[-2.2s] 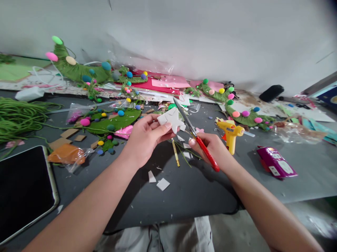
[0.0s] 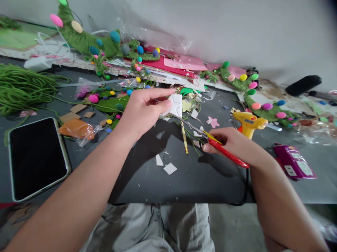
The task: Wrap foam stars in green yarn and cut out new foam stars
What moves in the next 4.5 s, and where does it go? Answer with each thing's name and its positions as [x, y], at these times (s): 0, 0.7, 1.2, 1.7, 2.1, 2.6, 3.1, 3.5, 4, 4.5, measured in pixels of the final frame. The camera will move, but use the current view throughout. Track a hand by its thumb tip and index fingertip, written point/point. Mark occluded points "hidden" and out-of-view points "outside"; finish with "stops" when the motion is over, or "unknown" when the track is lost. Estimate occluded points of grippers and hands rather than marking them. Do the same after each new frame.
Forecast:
red and yellow scissors: [206, 137] [207, 135] [212, 130] [233, 108] [230, 109] [231, 107] [217, 119] [205, 125] [205, 126] [210, 124]
white foam star piece: [174, 105] [174, 105] [171, 96] [195, 123] [194, 122] [193, 122] [178, 93] [167, 85] stops
left hand: [173, 103]/[176, 91] [173, 103]/[175, 92] [169, 99]/[166, 91] [199, 128]/[192, 118] [199, 130]/[192, 119] [198, 128]/[193, 119] [182, 100]/[176, 92] [173, 93]/[166, 83] [174, 95]/[168, 85] [172, 94]/[166, 86]
right hand: [197, 150]/[218, 148] [198, 151]/[225, 146] [201, 145]/[220, 145] [200, 131]/[215, 127] [200, 131]/[214, 127] [202, 127]/[216, 126] [201, 130]/[218, 134] [194, 138]/[216, 139] [194, 137]/[217, 140] [197, 133]/[221, 137]

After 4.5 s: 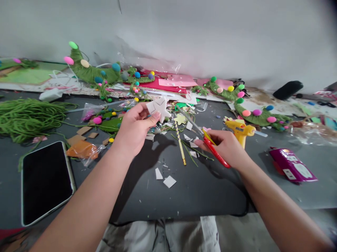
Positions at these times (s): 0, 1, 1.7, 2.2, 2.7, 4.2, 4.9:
red and yellow scissors: [203, 135] [225, 118] [208, 128] [199, 137] [199, 139] [211, 125] [209, 128]
white foam star piece: [160, 109] [184, 133] [170, 115] [157, 108] [160, 110] [186, 136] [173, 121]
left hand: [165, 114]/[160, 108] [190, 137]/[183, 126] [172, 120]/[166, 111] [161, 114]/[155, 106] [165, 117]/[159, 107] [195, 143]/[184, 134] [175, 123]/[175, 111]
right hand: [192, 144]/[215, 147] [199, 135]/[211, 134] [194, 139]/[211, 143] [189, 149]/[211, 149] [189, 150]/[209, 151] [191, 143]/[205, 140] [193, 139]/[205, 138]

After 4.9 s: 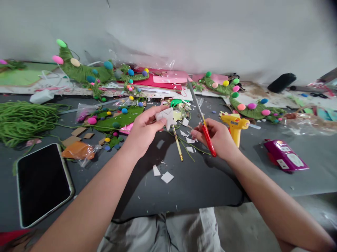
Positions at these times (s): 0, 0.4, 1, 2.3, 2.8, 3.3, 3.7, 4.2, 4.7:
red and yellow scissors: [203, 123] [199, 128] [195, 132] [193, 135] [195, 134] [195, 132] [195, 131] [195, 132] [197, 130]
white foam star piece: [167, 118] [156, 109] [155, 104] [155, 106] [151, 104] [158, 108] [159, 109] stops
left hand: [170, 120]/[169, 108] [161, 113]/[153, 103] [157, 108]/[150, 98] [154, 109]/[151, 96] [150, 106]/[147, 95] [160, 110]/[153, 104] [165, 112]/[155, 106] stops
right hand: [189, 135]/[200, 133] [187, 139]/[205, 139] [187, 145]/[202, 144] [186, 147]/[201, 146] [187, 147]/[202, 146] [187, 146]/[202, 146] [187, 144]/[201, 144] [186, 144]/[201, 145] [185, 138]/[203, 141]

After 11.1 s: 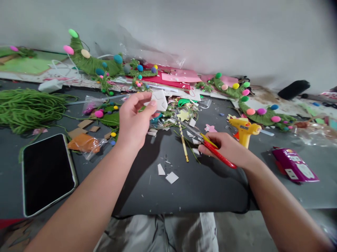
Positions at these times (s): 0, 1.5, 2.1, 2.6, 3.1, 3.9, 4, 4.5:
white foam star piece: [159, 101] [170, 117] [171, 118] [172, 119] [168, 113] [171, 110] stops
left hand: [161, 103]/[156, 97] [171, 115]/[169, 106] [172, 118]/[170, 107] [172, 118]/[171, 109] [168, 113]/[164, 106] [173, 114]/[167, 107] [173, 114]/[168, 106] [172, 113]/[166, 105]

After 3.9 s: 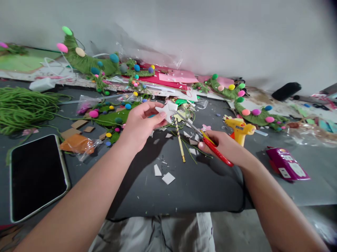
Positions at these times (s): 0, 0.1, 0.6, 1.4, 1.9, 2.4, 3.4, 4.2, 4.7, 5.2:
white foam star piece: [167, 111] [168, 111] [168, 111] [168, 112] [168, 112] [168, 111] [155, 109] [163, 118] [165, 119] [166, 120]
left hand: [170, 114]/[164, 107] [169, 114]/[164, 106] [169, 113]/[163, 105] [169, 113]/[164, 105] [168, 114]/[164, 103] [167, 113]/[163, 101] [157, 109]/[158, 94] [167, 115]/[167, 107] [168, 116]/[168, 108] [169, 117]/[169, 109]
right hand: [194, 146]/[210, 147] [194, 147]/[210, 147] [194, 149]/[210, 149] [193, 149]/[209, 149] [192, 148]/[210, 149] [190, 148]/[211, 149] [194, 149]/[212, 149] [193, 155]/[214, 151] stops

